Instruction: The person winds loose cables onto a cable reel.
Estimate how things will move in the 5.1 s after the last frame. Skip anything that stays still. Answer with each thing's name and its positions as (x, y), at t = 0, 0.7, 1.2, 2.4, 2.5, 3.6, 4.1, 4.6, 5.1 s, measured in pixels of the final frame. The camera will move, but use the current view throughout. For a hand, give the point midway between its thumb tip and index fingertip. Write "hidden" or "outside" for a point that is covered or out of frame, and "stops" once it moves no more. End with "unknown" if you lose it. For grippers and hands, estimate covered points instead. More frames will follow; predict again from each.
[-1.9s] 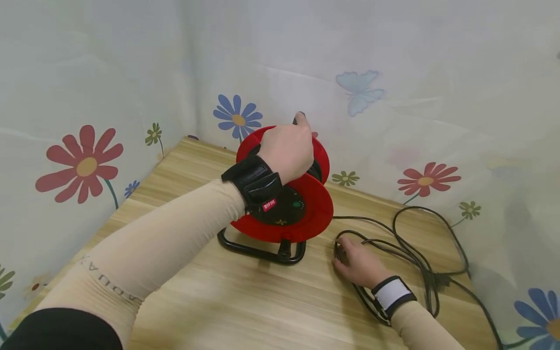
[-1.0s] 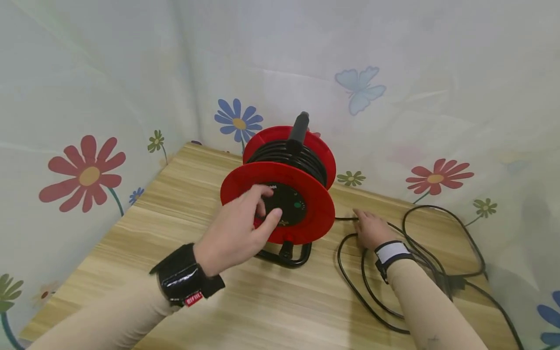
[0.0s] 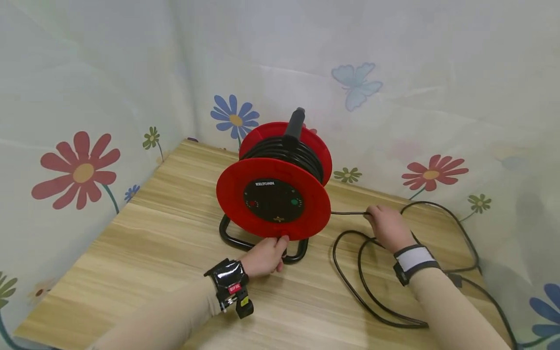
loose black power cable: (407, 254) (407, 251) (403, 250) (395, 249) (395, 249) (404, 253) stops
left hand: (290, 246) (287, 246) (284, 243) (261, 236) (260, 235) (242, 222) (237, 219) stops
right hand: (368, 216) (407, 233) (402, 235) (384, 238) (383, 238) (357, 239) (366, 243) (429, 250) (430, 251)

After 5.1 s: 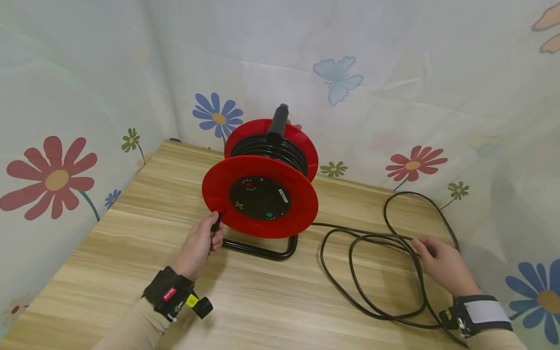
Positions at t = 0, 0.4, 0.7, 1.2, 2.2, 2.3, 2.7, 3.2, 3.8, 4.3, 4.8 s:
loose black power cable: (394, 243) (394, 244) (391, 243) (386, 243) (384, 243) (384, 243) (388, 243) (392, 244) (389, 245) (387, 245) (383, 248)
left hand: (225, 218) (222, 213) (220, 210) (218, 202) (226, 191) (227, 189) (235, 184) (250, 180) (263, 180) (270, 182) (271, 182)
right hand: (414, 240) (405, 241) (398, 241) (384, 239) (366, 237) (364, 237) (357, 236) (351, 234) (343, 235) (338, 235) (366, 249)

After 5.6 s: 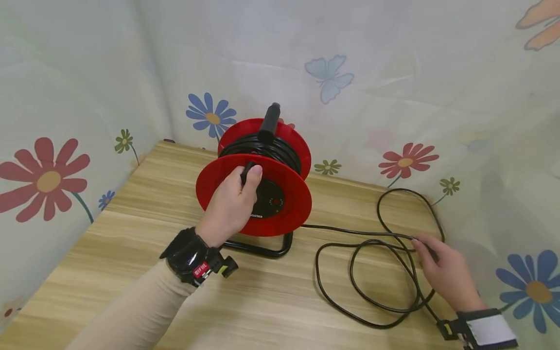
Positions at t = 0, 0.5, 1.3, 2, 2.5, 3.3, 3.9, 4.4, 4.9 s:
loose black power cable: (391, 247) (389, 247) (386, 248) (382, 250) (377, 251) (376, 251) (385, 249) stops
left hand: (264, 180) (263, 181) (269, 182) (288, 189) (298, 197) (307, 210) (308, 222) (300, 235) (293, 240)
right hand: (413, 240) (404, 239) (395, 239) (386, 240) (376, 242) (363, 241) (349, 240) (333, 236) (344, 245)

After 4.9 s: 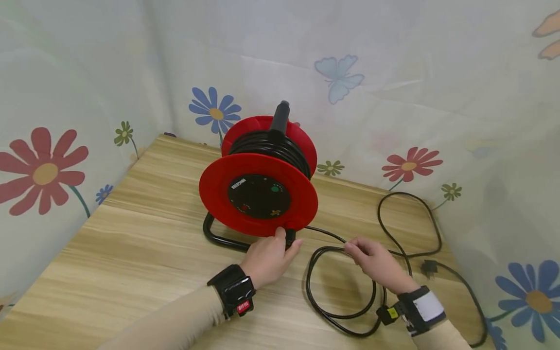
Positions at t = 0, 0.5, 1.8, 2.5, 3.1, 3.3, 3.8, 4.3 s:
loose black power cable: (388, 254) (386, 262) (395, 259) (384, 259) (381, 258) (380, 258) (375, 257) (371, 255)
left hand: (297, 242) (294, 242) (283, 247) (269, 246) (262, 242) (260, 241) (251, 241) (241, 236)
right hand: (348, 248) (386, 271) (391, 248) (376, 248) (369, 249) (367, 248) (361, 248) (353, 245)

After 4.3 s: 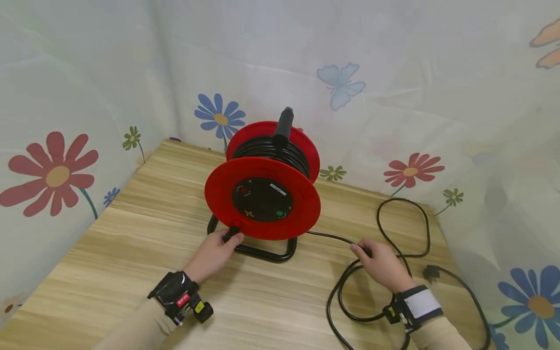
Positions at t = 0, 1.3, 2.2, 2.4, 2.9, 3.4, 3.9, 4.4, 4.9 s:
loose black power cable: (373, 259) (368, 260) (405, 260) (405, 260) (405, 259) (400, 259) (395, 259) (387, 259) (381, 258)
left hand: (245, 238) (229, 222) (228, 221) (228, 221) (226, 216) (223, 210) (223, 204) (225, 198) (230, 192)
right hand: (355, 248) (358, 258) (417, 252) (421, 252) (413, 248) (401, 250) (391, 249) (380, 247) (372, 247)

